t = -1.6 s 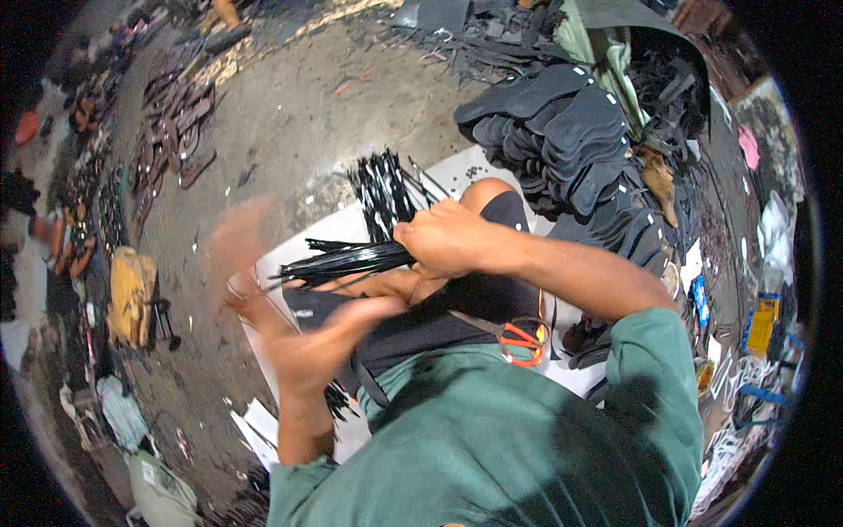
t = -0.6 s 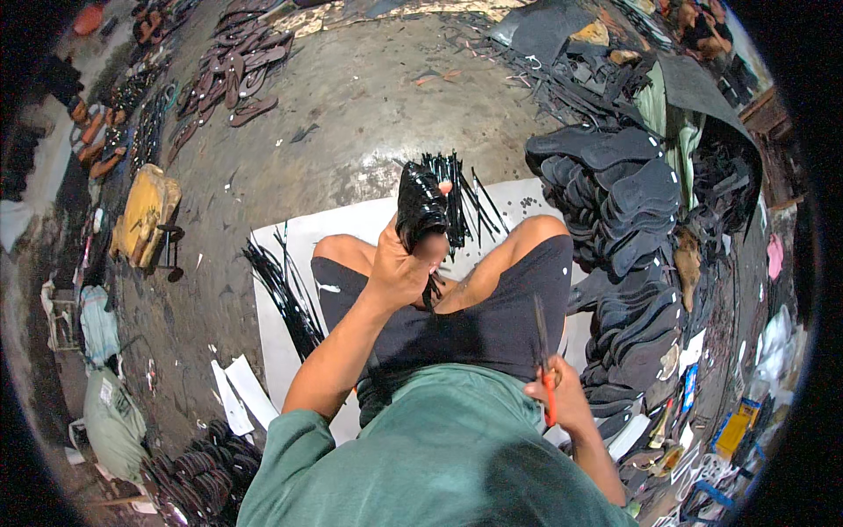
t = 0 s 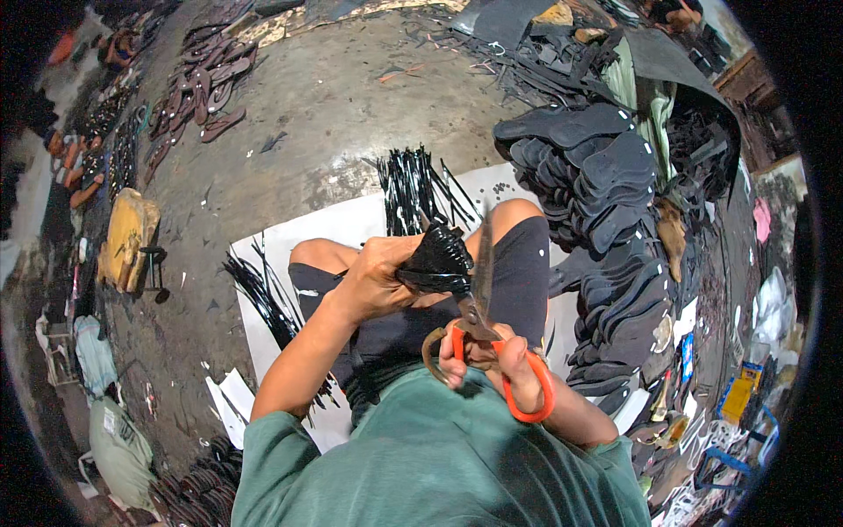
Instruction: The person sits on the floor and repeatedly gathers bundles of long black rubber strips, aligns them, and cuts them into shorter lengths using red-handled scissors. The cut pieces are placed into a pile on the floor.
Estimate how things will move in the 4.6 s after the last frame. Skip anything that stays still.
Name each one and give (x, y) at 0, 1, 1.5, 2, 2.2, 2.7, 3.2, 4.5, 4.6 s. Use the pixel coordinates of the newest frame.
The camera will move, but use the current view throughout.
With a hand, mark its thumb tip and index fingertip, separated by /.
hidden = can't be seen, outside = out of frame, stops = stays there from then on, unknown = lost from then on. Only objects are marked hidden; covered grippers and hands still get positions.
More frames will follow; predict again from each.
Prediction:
red-handled scissors: (479, 332) (473, 326) (480, 318) (487, 303) (489, 311) (498, 303) (494, 336) (497, 347) (497, 347)
bundle of black rubber strips: (432, 263) (419, 274) (424, 270) (426, 271) (422, 260) (424, 261) (414, 205) hidden hidden
left hand: (434, 289)/(448, 250) (396, 287)/(416, 256) (396, 280)/(442, 241) (400, 284)/(436, 248) (413, 281)/(450, 212) (407, 267)/(458, 225) (431, 164)/(413, 162) (260, 299)/(269, 299) (263, 300)/(271, 301)
right hand: (523, 343)/(445, 358) (450, 352)/(459, 367) (458, 342)/(467, 360) (515, 292)/(450, 350) (465, 324)/(473, 358) (507, 297)/(474, 345) (510, 361)/(512, 337) (275, 317)/(283, 317) (275, 315)/(282, 317)

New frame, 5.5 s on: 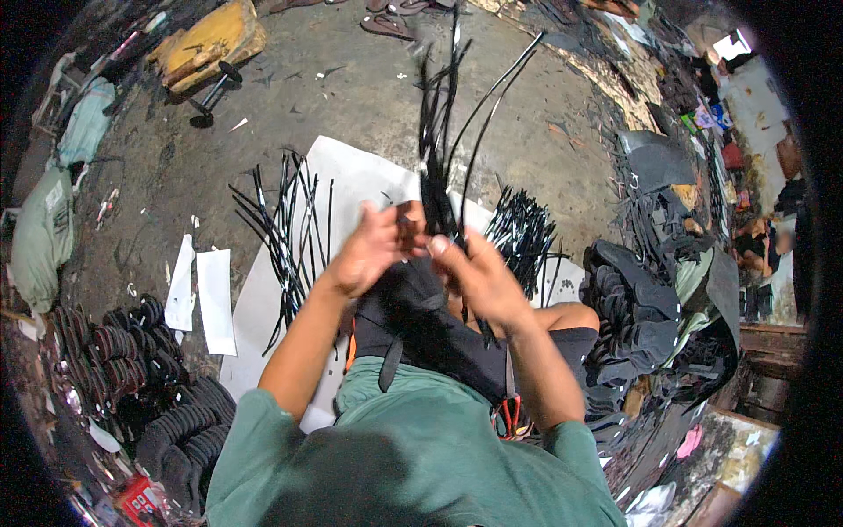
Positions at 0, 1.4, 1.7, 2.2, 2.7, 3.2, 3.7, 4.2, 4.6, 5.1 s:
bundle of black rubber strips: (441, 211) (644, 282) (639, 281) (631, 268) (632, 263) (647, 288) (625, 288) (617, 295) (610, 297) (656, 314)
left hand: (363, 203)/(418, 207) (609, 286)/(637, 263) (613, 279)/(642, 250) (624, 274)/(640, 246) (649, 279)/(638, 273) (653, 289)/(650, 293) (654, 250)/(652, 261) (645, 258)/(649, 261) (639, 259)/(645, 244) (650, 311)/(651, 316)
right hand: (435, 238)/(423, 235) (645, 324)/(662, 300) (644, 320)/(662, 304) (710, 336)/(708, 323) (669, 314)/(703, 292) (687, 293)/(699, 259) (626, 300)/(640, 276) (632, 295)/(654, 261) (622, 295)/(630, 262) (716, 286)/(730, 259)

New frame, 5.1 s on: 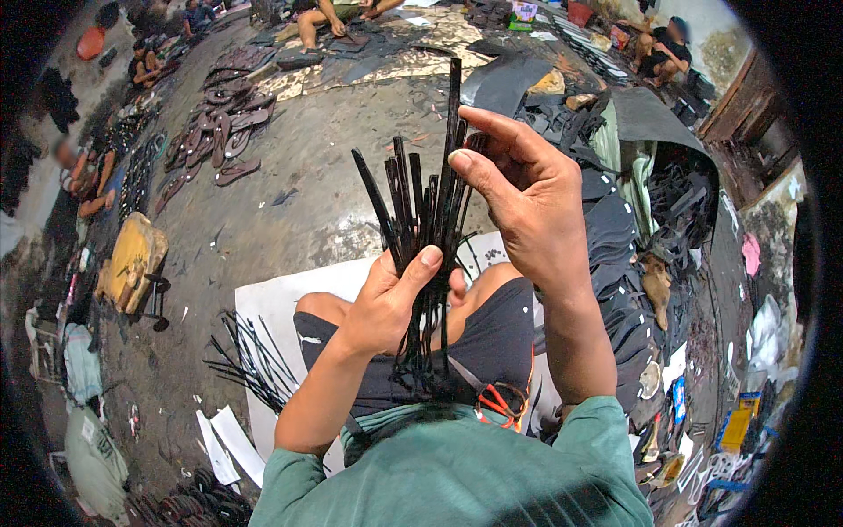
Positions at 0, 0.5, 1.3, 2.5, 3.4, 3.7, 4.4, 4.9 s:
bundle of black rubber strips: (424, 250) (427, 249) (429, 246) (442, 258) (448, 255) (435, 250) (328, 209) (438, 287)
left hand: (430, 249)/(453, 247) (439, 252)/(461, 258) (444, 246)/(457, 263) (458, 275)/(466, 296) (460, 271)/(466, 290) (457, 226)/(468, 252) (212, 54)/(223, 58) (446, 335)/(439, 274)
right hand: (460, 160)/(461, 119) (473, 163)/(466, 91) (462, 182)/(455, 170) (449, 219)/(433, 148) (442, 198)/(433, 175) (466, 171)/(442, 123) (405, 306)/(385, 327) (485, 315)/(471, 301)

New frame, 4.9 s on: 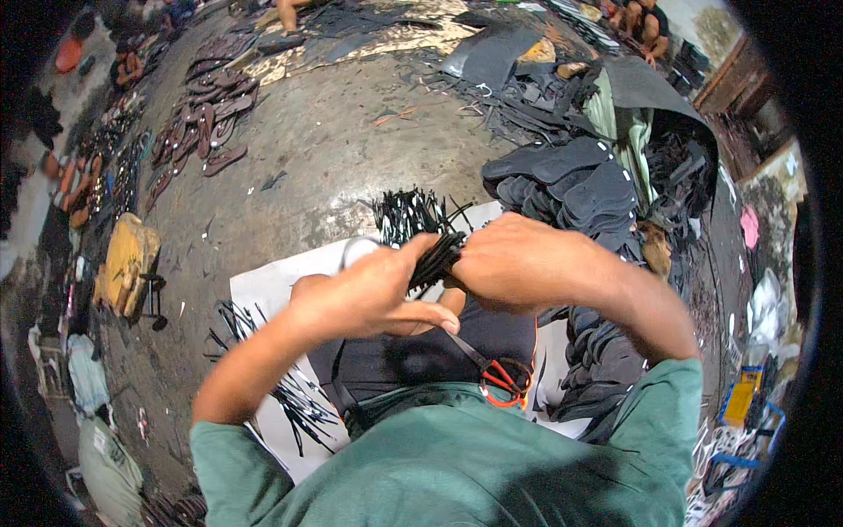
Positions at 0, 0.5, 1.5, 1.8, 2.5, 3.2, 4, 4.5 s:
bundle of black rubber strips: (436, 261) (416, 253) (410, 265) (382, 269) (355, 267) (427, 305) (361, 313) (308, 277)
left hand: (447, 311)/(437, 247) (432, 251)/(443, 255) (419, 249)/(439, 249) (337, 205)/(375, 211) (356, 231)/(355, 246) (440, 331)/(426, 271) (383, 311)/(390, 308) (317, 278)/(332, 243)
right hand: (487, 289)/(472, 275) (416, 309)/(435, 254) (426, 310)/(428, 258) (428, 324)/(430, 307) (393, 332)/(386, 302) (442, 311)/(442, 281) (584, 104)/(566, 106) (483, 332)/(491, 305)

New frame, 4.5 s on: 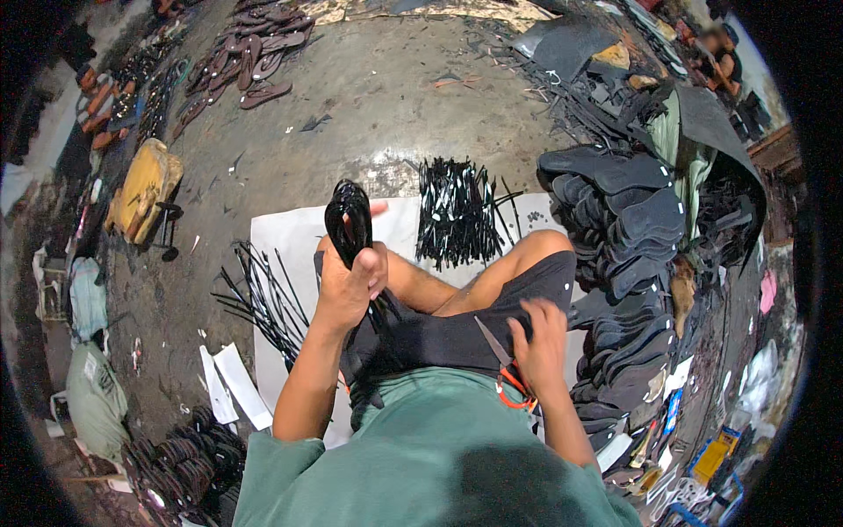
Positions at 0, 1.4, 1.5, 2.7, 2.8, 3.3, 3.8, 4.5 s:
red-handled scissors: (508, 369) (481, 355) (480, 356) (493, 350) (495, 348) (508, 346) (535, 333) (513, 379)
bundle of black rubber strips: (350, 244) (438, 265) (436, 267) (448, 291) (451, 292) (467, 299) (463, 231) hidden
left hand: (365, 250)/(382, 208) (449, 279)/(449, 242) (446, 279)/(448, 242) (441, 305)/(464, 272) (442, 307)/(468, 278) (454, 310)/(497, 277) (472, 257)/(476, 220) (303, 283)/(264, 298)
right hand: (511, 329)/(527, 303) (468, 381)/(445, 370) (466, 385)/(445, 371) (472, 378)/(466, 385) (477, 368)/(467, 376) (489, 362)/(480, 375) (511, 342)/(517, 356) (532, 349)/(541, 333)

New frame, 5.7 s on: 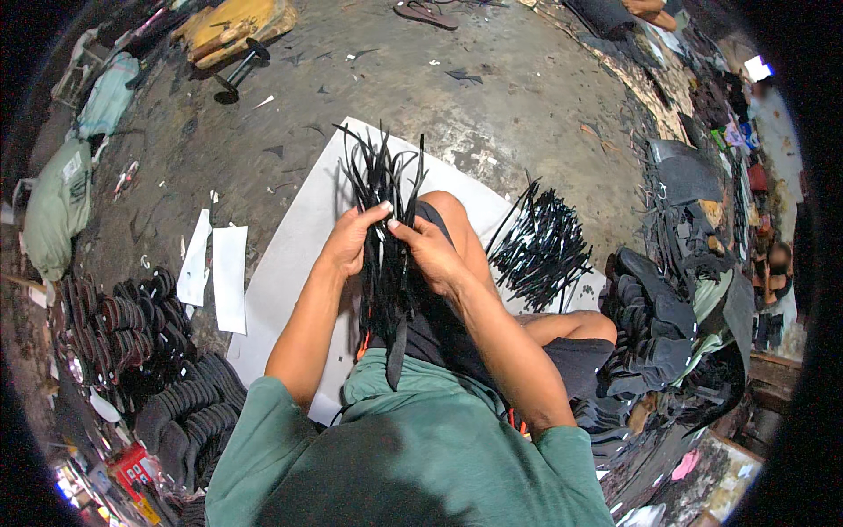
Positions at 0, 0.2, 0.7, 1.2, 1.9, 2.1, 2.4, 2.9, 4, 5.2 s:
bundle of black rubber strips: (389, 244) (391, 241) (397, 242) (504, 241) (518, 200) (547, 202) (595, 248) (336, 29) (646, 288) (691, 341)
left hand: (390, 205)/(394, 209) (395, 207)/(399, 213) (394, 202)/(400, 210) (347, 220)/(329, 221) (525, 89)/(545, 94) (568, 107)/(583, 116) (628, 188)/(636, 203) outside (658, 289)/(650, 293) (667, 335)/(660, 333)
right hand: (393, 223)/(388, 226) (396, 223)/(391, 226) (403, 213)/(397, 216) (485, 211)/(480, 233) (490, 326)/(470, 311) (512, 331)/(489, 316) (600, 275)/(633, 246) (566, 329)/(577, 320) (696, 296)/(710, 251) (736, 315)/(762, 280)

